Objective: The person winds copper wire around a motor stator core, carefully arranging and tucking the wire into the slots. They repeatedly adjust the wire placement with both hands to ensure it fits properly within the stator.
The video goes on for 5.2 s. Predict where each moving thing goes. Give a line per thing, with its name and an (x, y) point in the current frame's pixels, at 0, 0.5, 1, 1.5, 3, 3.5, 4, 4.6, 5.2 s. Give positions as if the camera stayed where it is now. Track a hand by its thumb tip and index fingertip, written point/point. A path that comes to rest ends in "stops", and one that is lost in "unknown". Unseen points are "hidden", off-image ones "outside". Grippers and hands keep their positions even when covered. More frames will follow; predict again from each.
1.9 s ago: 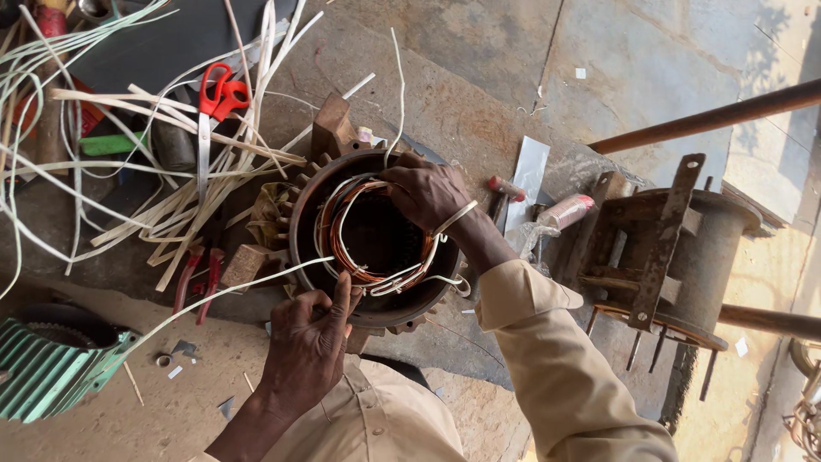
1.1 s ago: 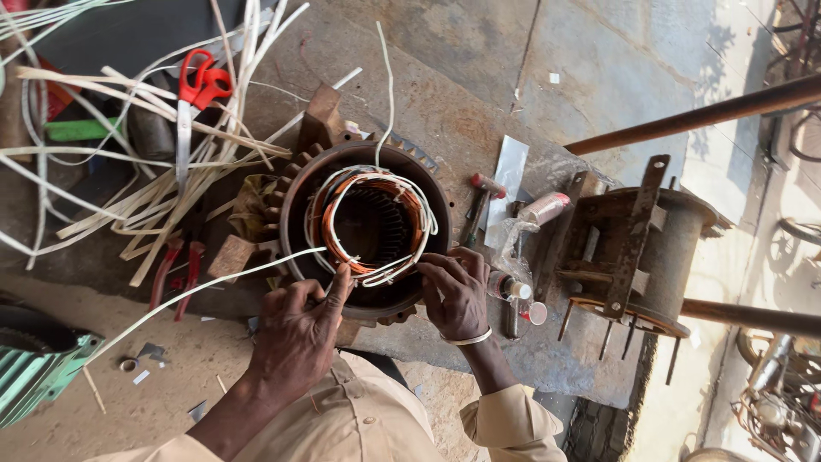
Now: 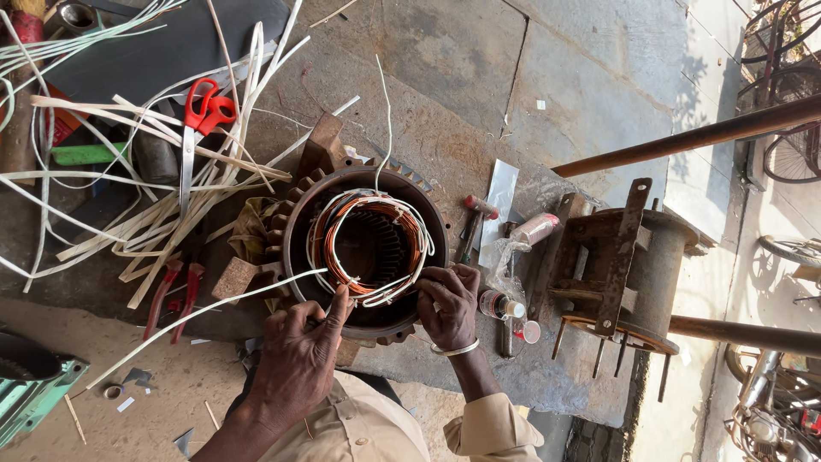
left hand: (339, 337)/(339, 290) (343, 338)/(342, 288) (352, 340)/(357, 299) (385, 181)/(371, 183) (342, 168)/(340, 174) (332, 312)/(351, 255) (318, 344)/(334, 242) (366, 231)/(372, 194) (395, 163)/(364, 144)
right hand: (421, 294)/(417, 282) (443, 247)/(436, 249) (407, 238)/(430, 172) (404, 234)/(420, 167) (400, 235)/(419, 170) (397, 235)/(420, 172) (402, 232)/(421, 169) (398, 232)/(419, 167) (393, 233)/(412, 166)

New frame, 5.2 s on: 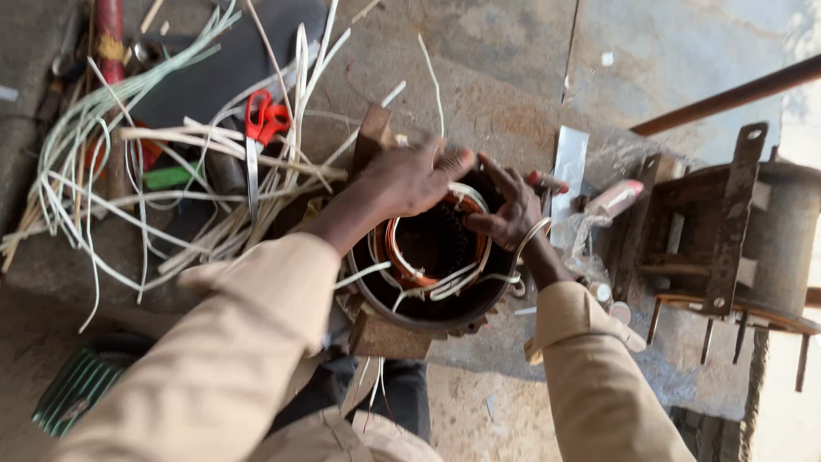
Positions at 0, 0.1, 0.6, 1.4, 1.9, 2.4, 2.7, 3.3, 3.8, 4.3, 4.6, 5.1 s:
white-sleeved copper lead wire: (504, 278) (504, 278) (504, 278) (504, 278) (504, 278) (504, 278) (504, 278) (563, 255) (646, 384) outside outside outside
left hand: (471, 154)/(433, 136) (430, 149)/(409, 160) (415, 175)/(379, 175) (466, 345)/(434, 268) (456, 370)/(416, 307) (458, 379)/(418, 323) (460, 387)/(419, 335) (463, 420)/(421, 372) outside outside outside outside
right hand: (469, 226)/(483, 152) (472, 225)/(483, 154) (469, 222)/(481, 149) (509, 241)/(533, 188) (591, 338)/(585, 321) (540, 342)/(540, 324) (503, 329)/(509, 309) (549, 286)/(545, 286) (607, 420)/(598, 415) outside outside (527, 441)/(508, 428)

